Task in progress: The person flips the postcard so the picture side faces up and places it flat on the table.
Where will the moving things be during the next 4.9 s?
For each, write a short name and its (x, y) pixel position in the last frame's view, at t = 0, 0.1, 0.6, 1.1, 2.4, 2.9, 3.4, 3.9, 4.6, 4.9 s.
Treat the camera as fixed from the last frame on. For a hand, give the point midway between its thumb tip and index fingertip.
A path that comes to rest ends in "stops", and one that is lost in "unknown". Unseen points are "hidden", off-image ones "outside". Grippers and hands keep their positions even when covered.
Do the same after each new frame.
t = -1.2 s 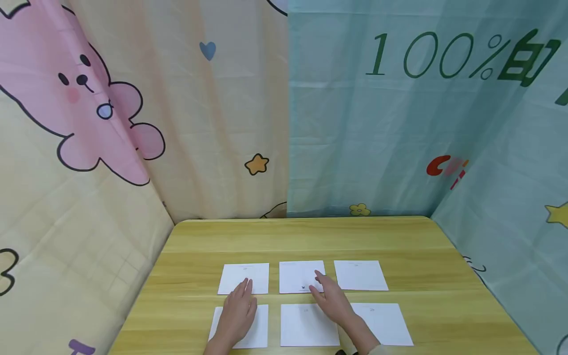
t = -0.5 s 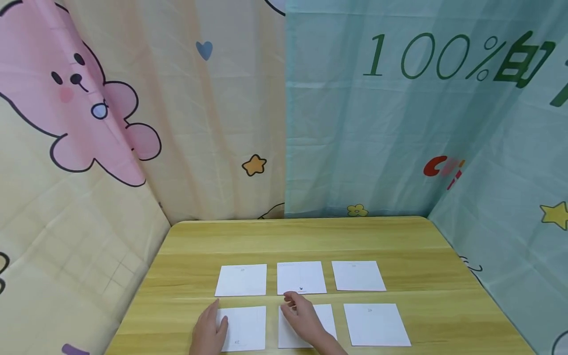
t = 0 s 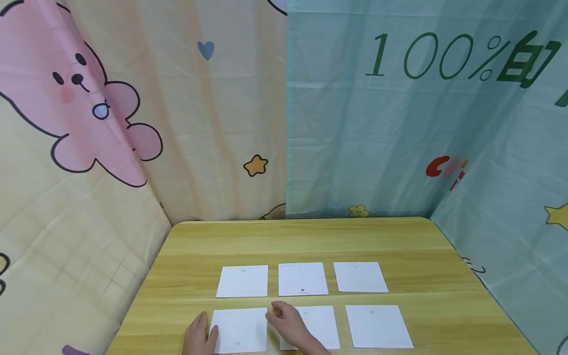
left hand: (205, 324) (205, 324) (208, 325) (213, 323) (205, 317) (210, 315) (211, 315) (209, 310) (209, 315) (209, 316)

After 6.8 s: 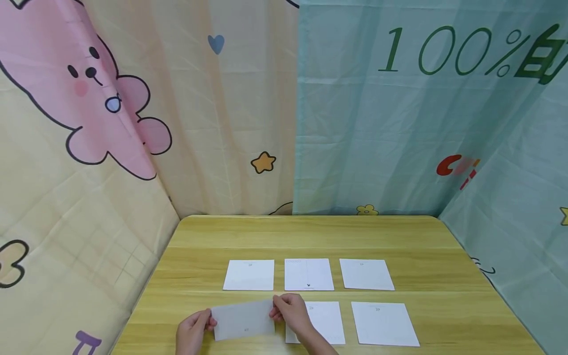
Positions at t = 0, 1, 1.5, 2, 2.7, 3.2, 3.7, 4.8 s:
postcard with a white back and a blue front with bold Chinese text: (243, 319) (242, 336) (243, 335) (244, 332) (245, 324) stops
left hand: (208, 317) (205, 336) (208, 342) (211, 341) (212, 335) stops
right hand: (270, 305) (270, 330) (270, 336) (269, 333) (266, 326) stops

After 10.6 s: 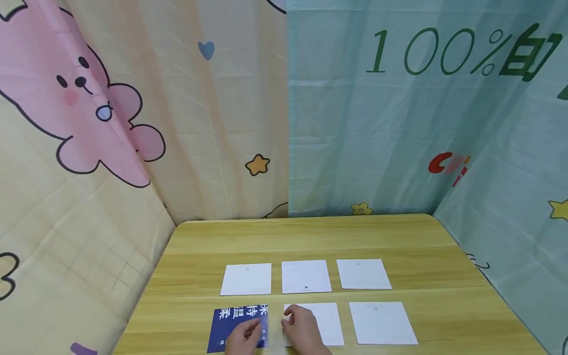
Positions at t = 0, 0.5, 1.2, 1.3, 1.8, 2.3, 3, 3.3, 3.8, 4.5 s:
left hand: (258, 326) (271, 327) (276, 323) (276, 324) (280, 328) (284, 327) stops
right hand: (281, 322) (312, 320) (340, 317) (343, 317) (346, 320) (346, 320) (342, 320) (340, 320) stops

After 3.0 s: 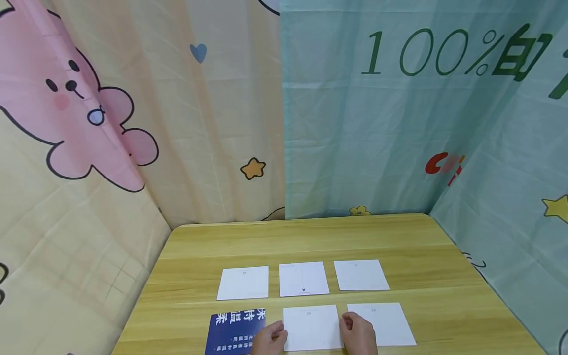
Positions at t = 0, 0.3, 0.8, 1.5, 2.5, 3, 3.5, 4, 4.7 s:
left hand: (283, 330) (283, 330) (281, 329) (282, 329) (285, 325) (285, 326) (283, 322) (280, 317) (279, 322)
right hand: (341, 323) (338, 323) (336, 324) (336, 325) (337, 326) (336, 325) (336, 322) (334, 311) (339, 313)

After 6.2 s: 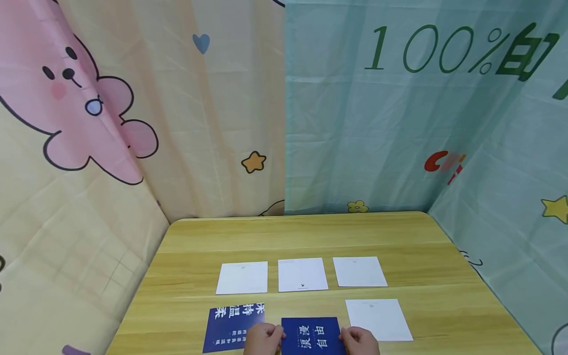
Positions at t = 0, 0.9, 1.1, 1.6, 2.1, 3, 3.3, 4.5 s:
right hand: (341, 339) (335, 329) (334, 329) stops

